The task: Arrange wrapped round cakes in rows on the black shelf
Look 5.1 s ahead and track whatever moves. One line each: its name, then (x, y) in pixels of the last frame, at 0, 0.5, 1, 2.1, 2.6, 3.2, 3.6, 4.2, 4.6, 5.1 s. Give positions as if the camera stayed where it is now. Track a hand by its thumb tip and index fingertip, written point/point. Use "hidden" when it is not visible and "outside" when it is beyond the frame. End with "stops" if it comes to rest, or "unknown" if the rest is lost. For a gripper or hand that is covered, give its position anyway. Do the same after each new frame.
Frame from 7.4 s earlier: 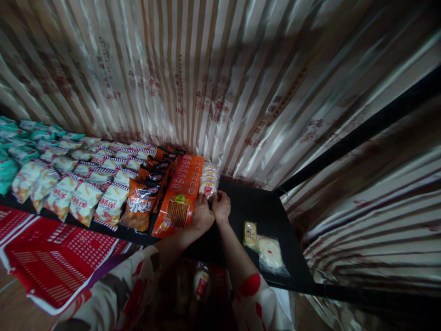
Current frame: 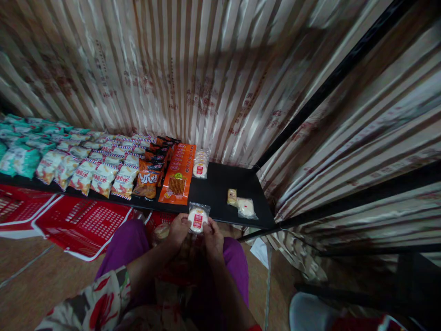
wrapped round white cake with red label: (198, 220) (200, 210) (201, 201) (203, 187) (201, 181) (200, 177) (200, 176) stops
left hand: (192, 222)/(191, 219) (190, 216)/(193, 209) (193, 206)/(196, 202) (201, 195)/(198, 188) (202, 196)/(201, 184) (201, 191)/(200, 180) stops
right hand: (204, 222)/(203, 218) (206, 213)/(206, 209) (206, 204)/(207, 201) (208, 190)/(208, 189) (207, 184)/(207, 182) (206, 180)/(205, 178) stops

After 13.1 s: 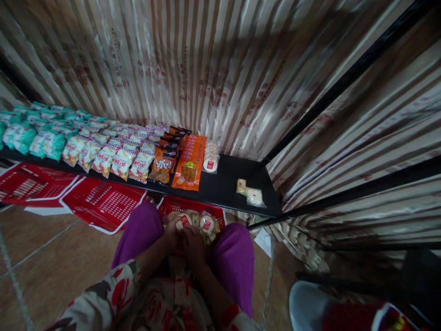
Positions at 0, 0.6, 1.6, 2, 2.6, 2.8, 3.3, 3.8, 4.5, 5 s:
wrapped round white cake with red label: (183, 222) (188, 222) (196, 221) (199, 217) (202, 213) (203, 211) (208, 206) (210, 198) (213, 188) (213, 184)
left hand: (184, 216)/(190, 221) (186, 221)/(191, 222) (197, 228)/(196, 223) (199, 225)/(199, 222) (198, 218)/(196, 212) (198, 215)/(196, 211) (198, 208)/(200, 207) (199, 198)/(203, 197) (203, 188)/(206, 186) (204, 186)/(207, 183)
right hand: (185, 235)/(180, 231) (198, 233)/(194, 233) (208, 225)/(211, 215) (208, 223)/(207, 216) (211, 217)/(210, 211) (213, 214)/(212, 209) (217, 207)/(216, 203) (219, 200)/(219, 198) (220, 190)/(220, 188) (219, 187)/(220, 185)

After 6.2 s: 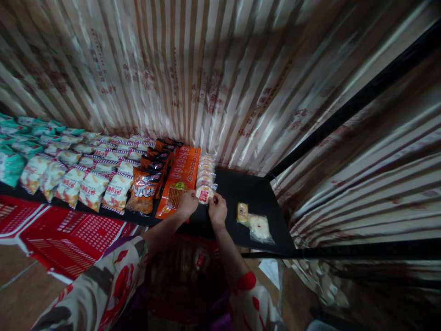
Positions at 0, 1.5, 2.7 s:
left hand: (197, 200)/(199, 194) (200, 208)/(205, 198) (201, 210)/(204, 198)

